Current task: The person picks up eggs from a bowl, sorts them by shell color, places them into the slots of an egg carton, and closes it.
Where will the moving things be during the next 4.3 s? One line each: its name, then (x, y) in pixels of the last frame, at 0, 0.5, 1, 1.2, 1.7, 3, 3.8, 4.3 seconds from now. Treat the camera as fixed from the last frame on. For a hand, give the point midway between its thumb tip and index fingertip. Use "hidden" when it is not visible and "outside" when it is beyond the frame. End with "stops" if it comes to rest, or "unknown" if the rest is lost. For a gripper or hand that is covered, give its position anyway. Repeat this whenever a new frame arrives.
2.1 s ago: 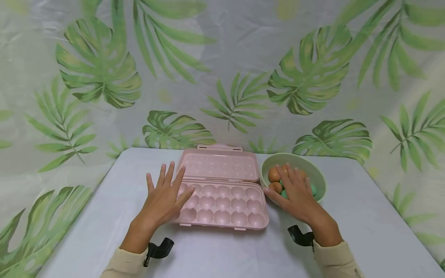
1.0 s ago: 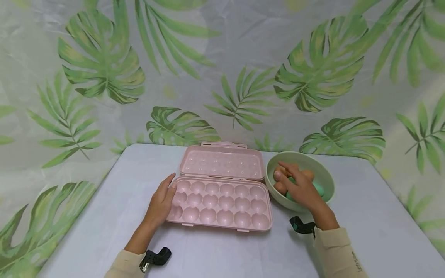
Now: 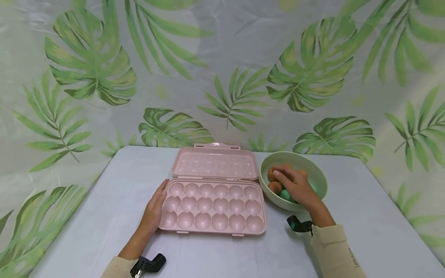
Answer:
right hand: (276, 170) (275, 170) (275, 173) (275, 174) (274, 178) (271, 184) (271, 179) (272, 177)

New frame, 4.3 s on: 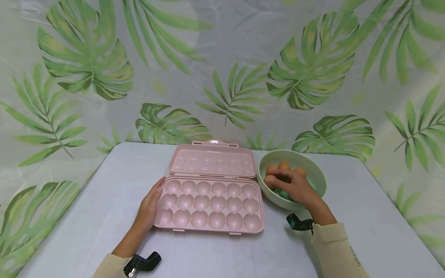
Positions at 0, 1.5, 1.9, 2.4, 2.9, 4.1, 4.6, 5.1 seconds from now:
brown egg: (270, 181) (268, 178) (266, 181) (263, 185) (256, 189) (249, 201) (248, 202) (247, 204)
right hand: (271, 176) (272, 172) (269, 176) (266, 180) (259, 185) (249, 194) (248, 195) (247, 198)

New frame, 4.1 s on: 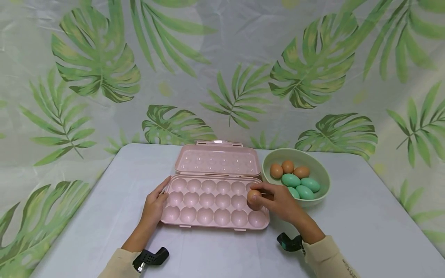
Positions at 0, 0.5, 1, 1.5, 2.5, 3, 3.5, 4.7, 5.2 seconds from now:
right hand: (254, 191) (252, 192) (252, 195) (251, 195) (250, 194) (251, 193) (252, 191) (262, 179) (266, 173)

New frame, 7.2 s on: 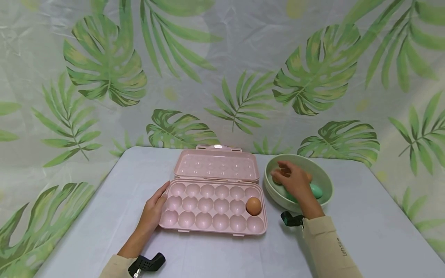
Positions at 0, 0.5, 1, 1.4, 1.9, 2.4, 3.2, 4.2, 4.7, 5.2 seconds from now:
right hand: (277, 167) (278, 168) (276, 171) (276, 172) (275, 174) (273, 176) (273, 175) (276, 169) (277, 166) (278, 164)

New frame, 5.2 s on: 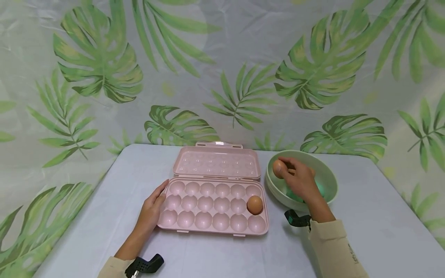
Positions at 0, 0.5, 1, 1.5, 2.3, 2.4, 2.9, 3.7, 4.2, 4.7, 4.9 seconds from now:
brown egg: (280, 168) (277, 168) (271, 172) (265, 174) (254, 181) (253, 182) (248, 186) (243, 192) (240, 197) (239, 202) (239, 202)
right hand: (280, 161) (277, 160) (272, 165) (267, 169) (254, 176) (253, 177) (248, 181) (242, 188) (241, 193) (239, 197) (239, 198)

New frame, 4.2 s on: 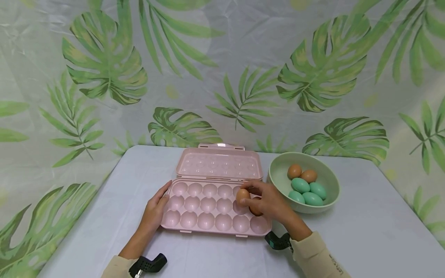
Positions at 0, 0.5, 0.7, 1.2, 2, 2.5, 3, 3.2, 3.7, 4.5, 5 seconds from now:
right hand: (243, 193) (241, 198) (241, 199) (241, 201) (240, 201) (241, 199) (247, 191) (250, 188) (256, 183) (266, 175) (270, 171)

